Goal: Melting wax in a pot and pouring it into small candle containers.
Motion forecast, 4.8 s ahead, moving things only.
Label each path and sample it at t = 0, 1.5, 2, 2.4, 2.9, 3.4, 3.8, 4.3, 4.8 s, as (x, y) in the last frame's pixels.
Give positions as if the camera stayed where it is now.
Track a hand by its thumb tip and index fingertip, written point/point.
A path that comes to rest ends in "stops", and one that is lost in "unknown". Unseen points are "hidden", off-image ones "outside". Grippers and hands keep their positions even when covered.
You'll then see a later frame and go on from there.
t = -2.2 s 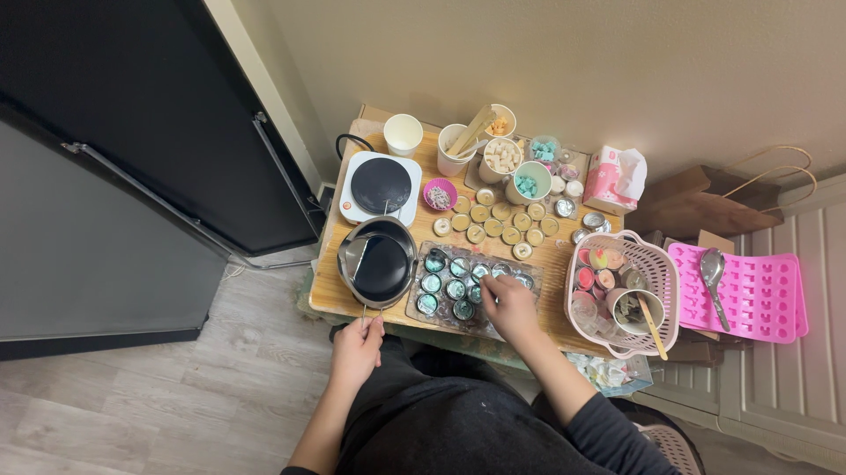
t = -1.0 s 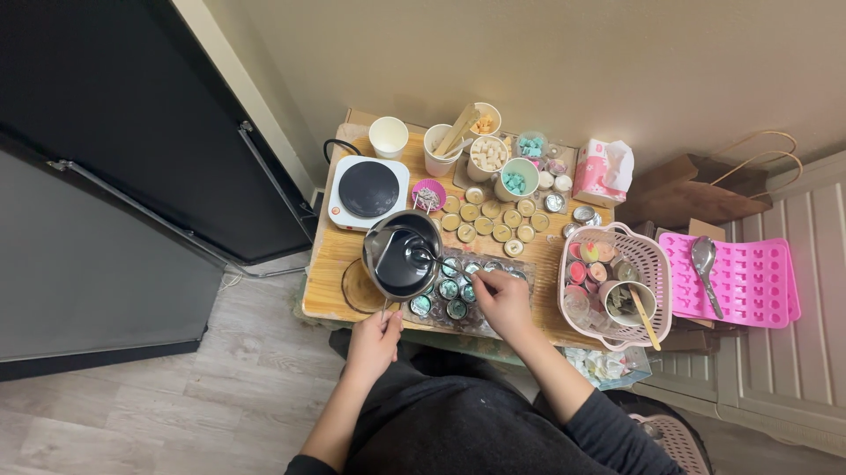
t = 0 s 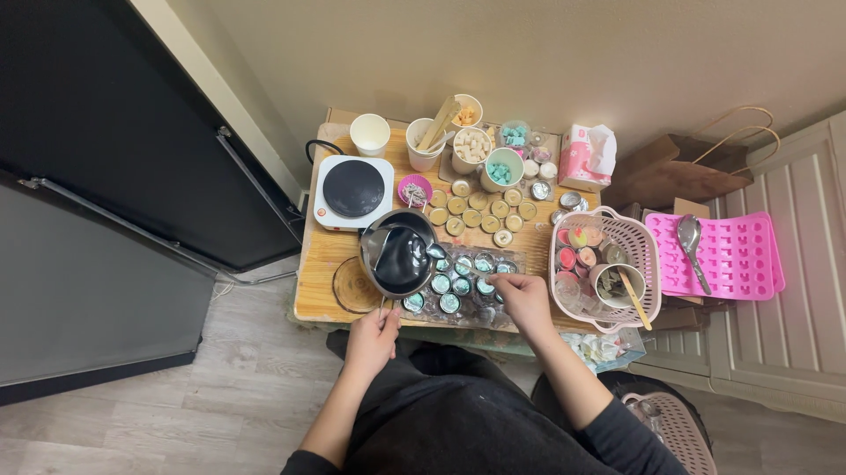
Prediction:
steel melting pot with wire handle: (398, 253) (341, 189) (344, 179) (342, 170) stops
small long-handled metal spoon: (461, 267) (482, 275) (475, 266) (475, 268) (553, 254) (616, 284) (609, 263) (634, 226) (589, 190)
white paper tissue: (603, 148) (603, 148) (603, 148) (603, 148) (603, 148) (592, 148) (626, 118) (642, 78) (540, 197)
left hand: (399, 311)/(397, 330) (352, 244)/(356, 261) (350, 233)/(355, 247) (317, 225)/(318, 233) (554, 150)/(541, 139) (594, 163)/(577, 150) (631, 122)/(620, 124) (634, 66)/(627, 79) (507, 192)/(502, 166)
right hand: (494, 279)/(487, 282) (492, 292)/(494, 288) (495, 288)/(497, 283) (503, 286)/(503, 285) (574, 298)/(562, 300) (629, 330)/(614, 328) (626, 307)/(611, 305) (644, 268)/(628, 266) (585, 242)/(575, 241)

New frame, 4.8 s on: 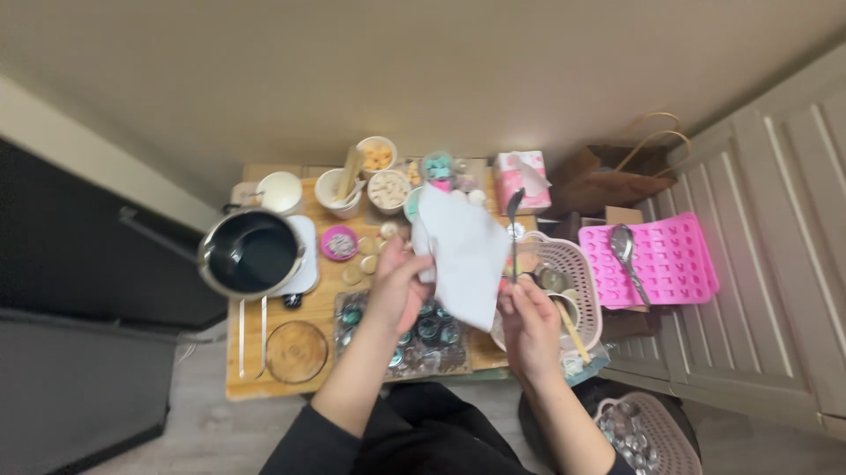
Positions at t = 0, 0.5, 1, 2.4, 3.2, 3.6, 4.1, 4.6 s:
small long-handled metal spoon: (514, 235) (394, 278) (412, 288) (421, 291) stops
white paper tissue: (461, 256) (393, 341) (325, 368) (329, 315) (330, 330) (331, 324) (328, 321) (333, 333)
left hand: (426, 256)/(420, 226) (375, 348)/(388, 330) (315, 371)/(311, 358) (342, 319)/(336, 322) (336, 343)/(336, 329) (333, 338)/(334, 326) (339, 338)/(338, 321) (341, 343)/(341, 335)
right hand: (518, 290)/(508, 290) (423, 322)/(415, 326) (441, 332)/(430, 328) (447, 334)/(438, 332) stops

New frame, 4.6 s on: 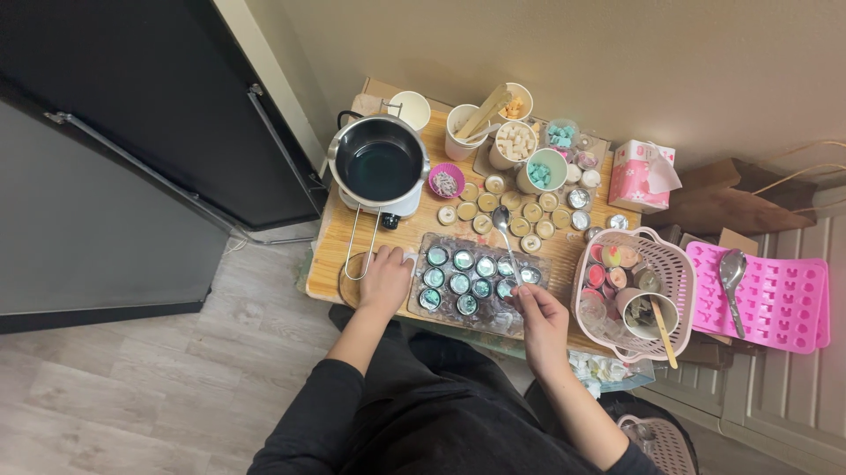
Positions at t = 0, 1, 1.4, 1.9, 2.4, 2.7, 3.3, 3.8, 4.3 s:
steel melting pot with wire handle: (379, 161) (379, 161) (379, 161) (374, 161) (393, 173) (424, 199) (442, 216) (449, 224) (451, 225)
small long-handled metal spoon: (509, 248) (494, 241) (500, 239) (518, 244) (522, 243) (498, 235) (467, 244) (466, 257) (481, 264)
white paper tissue: (408, 259) (333, 226) stops
left hand: (405, 273)/(407, 266) (342, 233)/(324, 222) (317, 227)/(334, 240) (370, 219)/(375, 239) (385, 245)/(381, 271) (400, 271)/(393, 292) (398, 274)/(384, 294) (402, 276)/(388, 295) (414, 280)/(400, 298)
right hand: (525, 291)/(513, 289) (510, 284)/(497, 286) (512, 282)/(502, 282) (530, 290)/(519, 287) (541, 291)/(531, 288) (533, 271)/(526, 272) (492, 269)/(491, 271) (490, 282)/(481, 289) (504, 292)/(494, 297)

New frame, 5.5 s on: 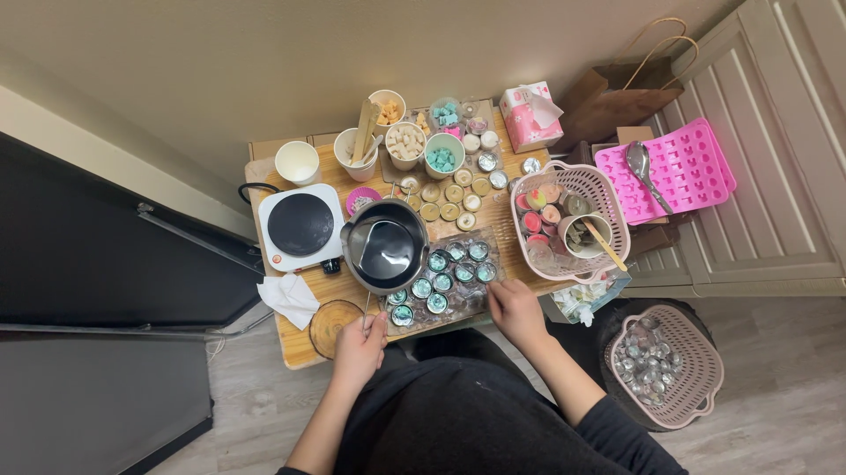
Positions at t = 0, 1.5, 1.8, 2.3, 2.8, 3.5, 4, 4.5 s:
steel melting pot with wire handle: (386, 245) (411, 248) (408, 248) (401, 245) (400, 246) (402, 247) (406, 247) (419, 248)
small long-handled metal spoon: (475, 265) (452, 268) (456, 268) (477, 264) (476, 263) (476, 264) (480, 262) (464, 261)
left hand: (384, 314)/(384, 337) (405, 315)/(400, 338) (402, 313)/(399, 337) (396, 311)/(393, 335) (396, 312)/(395, 336) (397, 312)/(396, 335) (399, 311)/(397, 335) (409, 313)/(404, 329)

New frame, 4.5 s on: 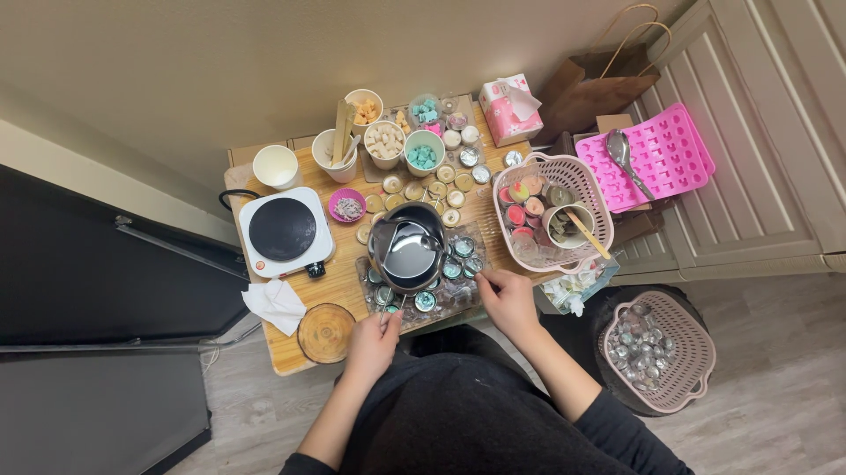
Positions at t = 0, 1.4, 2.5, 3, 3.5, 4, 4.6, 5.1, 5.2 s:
steel melting pot with wire handle: (407, 247) (405, 244) (402, 247) (394, 248) (363, 254) (346, 271) (341, 280) stops
small long-handled metal spoon: (452, 257) (481, 269) (483, 263) (461, 258) (414, 263) (396, 276) (415, 285) (421, 294) (423, 294)
left hand: (400, 312)/(397, 329) (397, 308)/(394, 329) (394, 311)/(390, 332) (390, 315)/(387, 338) (368, 324)/(369, 340) (359, 338)/(360, 356) (362, 344)/(366, 362) stops
right hand: (479, 277)/(479, 276) (508, 287)/(499, 291) (501, 291)/(504, 289) (489, 281)/(489, 278) (443, 271)/(443, 271) (427, 276)/(425, 284) (451, 287)/(446, 294) (457, 288)/(454, 293) (457, 289)/(455, 291)

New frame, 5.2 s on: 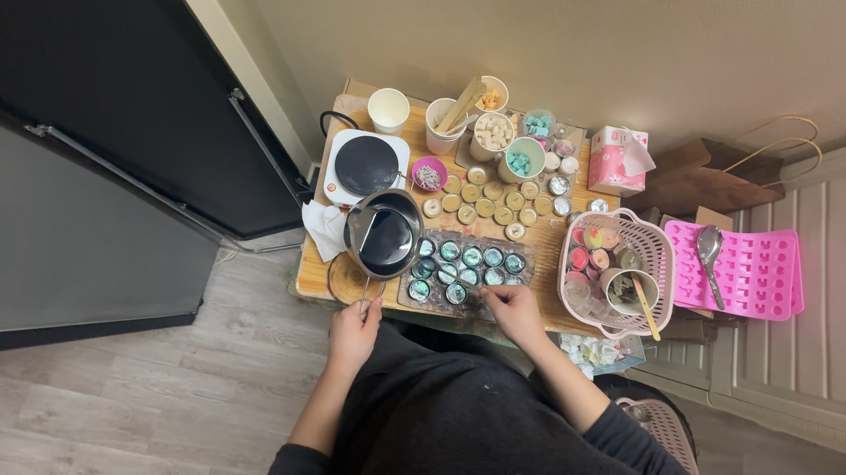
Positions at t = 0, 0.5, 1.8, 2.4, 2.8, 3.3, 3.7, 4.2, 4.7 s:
steel melting pot with wire handle: (385, 234) (382, 233) (415, 236) (403, 230) (402, 227) (404, 229) (412, 230) (433, 237) (440, 237)
small long-handled metal spoon: (449, 281) (447, 282) (457, 262) (466, 271) (471, 291) (471, 291) (488, 269) (479, 255) (475, 264)
left hand: (378, 300)/(376, 320) (379, 302)/(376, 323) (404, 304)/(398, 322) (398, 297)/(391, 317) (395, 294)/(391, 316) (398, 295)/(392, 316) (403, 297)/(393, 318) (419, 303)/(413, 315) (423, 303)/(414, 317)
right hand: (483, 292)/(479, 294) (475, 302)/(475, 297) (486, 274)/(482, 280) (497, 286)/(490, 292) (499, 308)/(498, 306) (495, 313)/(494, 305) (517, 295)/(517, 291) (508, 276)/(508, 272) (504, 281)/(497, 283)

